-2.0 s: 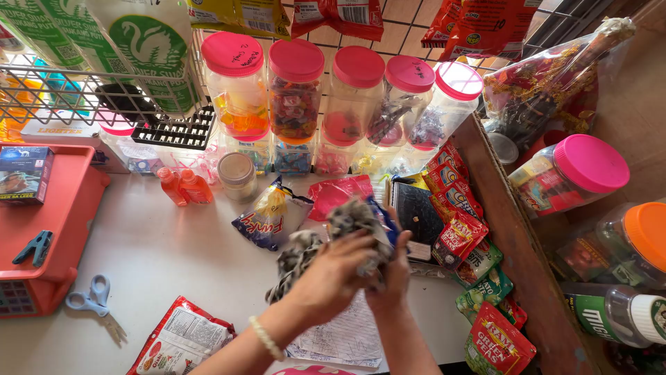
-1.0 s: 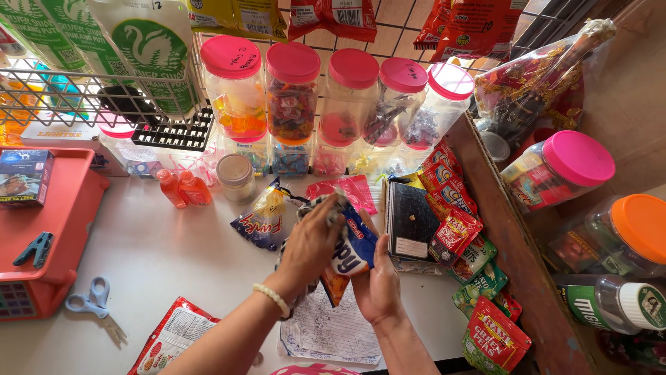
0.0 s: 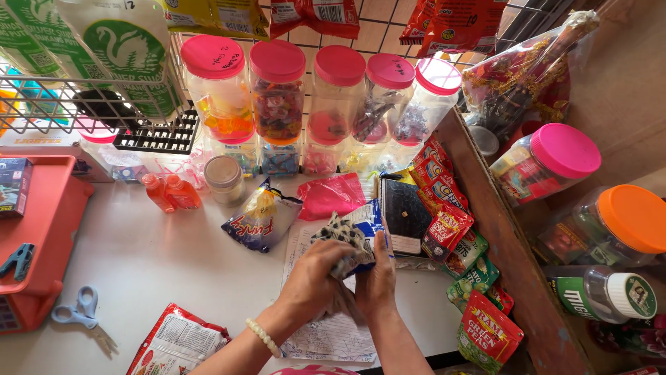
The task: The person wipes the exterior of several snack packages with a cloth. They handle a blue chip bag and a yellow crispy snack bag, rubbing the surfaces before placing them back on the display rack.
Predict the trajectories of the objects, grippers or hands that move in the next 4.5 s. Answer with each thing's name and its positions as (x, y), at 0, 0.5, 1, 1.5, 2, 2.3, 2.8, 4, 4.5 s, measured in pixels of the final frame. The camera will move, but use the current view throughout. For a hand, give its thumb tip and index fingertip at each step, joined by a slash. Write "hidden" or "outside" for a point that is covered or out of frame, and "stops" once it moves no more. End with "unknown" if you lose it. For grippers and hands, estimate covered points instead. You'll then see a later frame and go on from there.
blue Chippy chip bag: (363, 231) (368, 234) (361, 239) (339, 257) (333, 221) (352, 208) (305, 227) (333, 255) (335, 250)
checkered cloth: (339, 250) (326, 237) (317, 230) (286, 274) (294, 232) (316, 225) (316, 236) (303, 270) (309, 288)
left hand: (338, 271)/(354, 252) (372, 274)/(360, 232) (359, 251)/(353, 221) (328, 237)/(321, 236) (311, 248)/(309, 216) (346, 259)/(345, 218) (355, 271)/(358, 230) (338, 223)/(335, 206) (317, 211)/(316, 210)
right hand: (382, 235)/(373, 218) (379, 239)/(358, 217) (373, 235)/(352, 221) (382, 231)/(344, 220) (372, 238)/(354, 222) (368, 226)/(345, 226) (369, 232)/(344, 225) (345, 250)/(325, 238) (362, 239)/(328, 234)

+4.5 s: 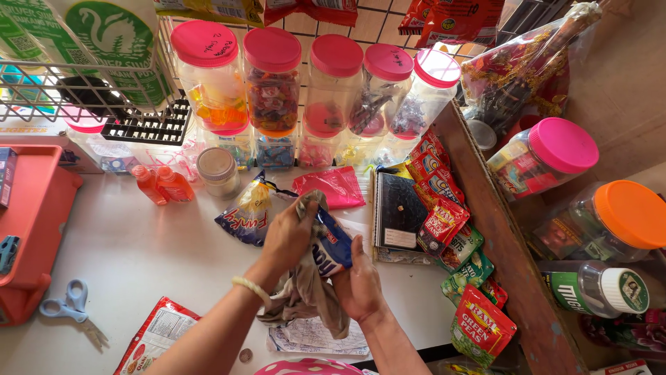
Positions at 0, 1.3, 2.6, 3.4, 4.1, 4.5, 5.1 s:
blue Chippy chip bag: (332, 244) (360, 258) (342, 255) (348, 254) (363, 209) (363, 218) (358, 219)
checkered cloth: (306, 281) (287, 264) (308, 240) (299, 284) (312, 246) (315, 237) (314, 233)
left hand: (314, 204)/(314, 202) (275, 200)/(282, 209) (344, 226)/(329, 195) (329, 236)/(332, 251) (346, 267)/(354, 225) (344, 262)/(352, 216) (335, 259)/(358, 220)
right hand: (360, 233)/(325, 227) (413, 234)/(385, 225) (369, 234)/(344, 224) (395, 228)/(358, 225) (381, 232)/(360, 218) (373, 228)/(356, 227) (369, 235)/(358, 225)

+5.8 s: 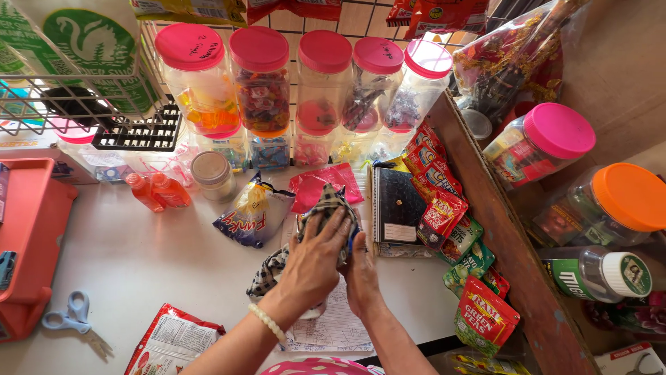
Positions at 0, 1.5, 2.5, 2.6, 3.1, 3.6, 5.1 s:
blue Chippy chip bag: (347, 234) (329, 239) (354, 225) (355, 225) (365, 223) (370, 221) (347, 235)
checkered cloth: (310, 231) (302, 288) (312, 275) (313, 273) (296, 266) (310, 274) (305, 277)
left hand: (329, 259)/(348, 218) (308, 229)/(326, 195) (297, 228)/(298, 210) (304, 228)/(304, 208) (324, 276)/(337, 239) (317, 239)/(324, 243) (328, 218)/(317, 202)
right hand: (364, 236)/(347, 219) (346, 243)/(332, 220) (403, 227)/(379, 205) (405, 229)/(382, 207) (414, 235)/(391, 209) (416, 226)/(400, 200) (390, 229)/(360, 209)

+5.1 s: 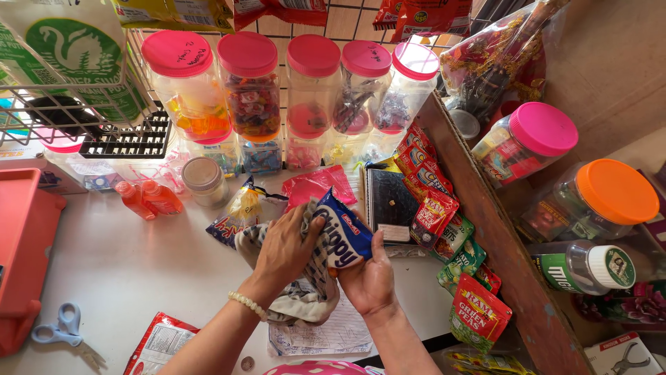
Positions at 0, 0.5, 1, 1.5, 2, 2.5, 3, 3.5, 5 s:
blue Chippy chip bag: (339, 235) (354, 225) (356, 225) (372, 225) (334, 240) (327, 252) (344, 238) (340, 240) (328, 255)
checkered cloth: (300, 279) (295, 280) (282, 253) (297, 285) (282, 245) (288, 288) (285, 259) (285, 256) (297, 291)
left hand: (320, 219)/(308, 204) (285, 226)/(284, 233) (335, 258)/(319, 232) (282, 246)/(296, 256) (318, 228)/(308, 202) (306, 244)/(308, 249) (329, 276)/(327, 244) (343, 267)/(324, 222) (312, 224)/(307, 233)
right hand: (381, 227)/(351, 209) (410, 223)/(387, 201) (407, 233)/(387, 208) (425, 230)/(405, 207) (365, 233)/(336, 217) (380, 227)/(372, 229) (361, 232)/(352, 209) (354, 237)/(336, 217) (331, 261)/(329, 229)

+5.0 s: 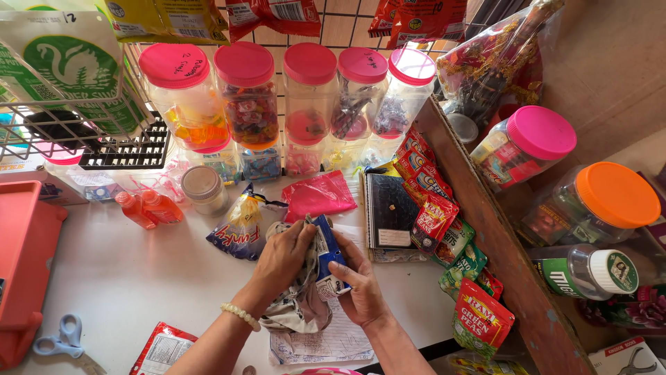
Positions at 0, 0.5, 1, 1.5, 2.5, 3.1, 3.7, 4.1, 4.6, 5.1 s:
blue Chippy chip bag: (328, 258) (333, 250) (352, 240) (364, 234) (350, 232) (341, 236) (345, 235) (348, 238) (344, 236) (344, 233)
checkered cloth: (297, 295) (290, 286) (282, 263) (299, 274) (290, 260) (292, 254) (297, 255) (295, 257) (297, 256) (300, 249)
left hand: (312, 227)/(307, 236) (274, 226)/(276, 233) (327, 254)/(321, 253) (301, 263)/(306, 266) (352, 281)/(337, 243) (341, 267)/(319, 239) (339, 265)/(319, 247) (358, 283)/(339, 249) (359, 287)/(344, 256) (357, 288)/(342, 244)
right hand: (330, 264)/(328, 232) (358, 250)/(356, 218) (382, 240)/(378, 216) (393, 234)/(397, 212) (366, 237)/(367, 211) (355, 238)/(356, 214) (359, 236)/(359, 213) (361, 236)/(361, 215) (359, 239)/(358, 216) (354, 242)/(351, 219)

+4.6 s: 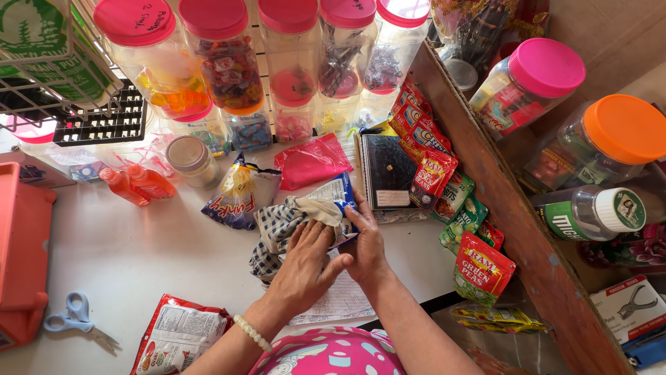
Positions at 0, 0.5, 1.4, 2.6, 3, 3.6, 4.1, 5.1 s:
blue Chippy chip bag: (333, 206) (333, 203) (337, 225) (332, 226) (322, 234) (312, 239) (340, 221) (356, 208)
checkered cloth: (283, 231) (286, 224) (288, 227) (288, 211) (288, 201) (277, 276) (284, 245) (289, 231)
left hand: (350, 258)/(334, 227) (348, 259)/(331, 214) (321, 252)/(312, 242) (342, 234)/(328, 204) (319, 219)/(312, 199) (289, 192)/(291, 188) (266, 212)/(277, 205) (346, 294)/(342, 249)
right hand: (349, 208)/(347, 184) (344, 211)/(339, 188) (357, 202)/(325, 214) (356, 206)/(334, 188) (353, 206)/(328, 190) (343, 208)/(318, 197) (380, 194)/(358, 183) (396, 206)/(376, 187)

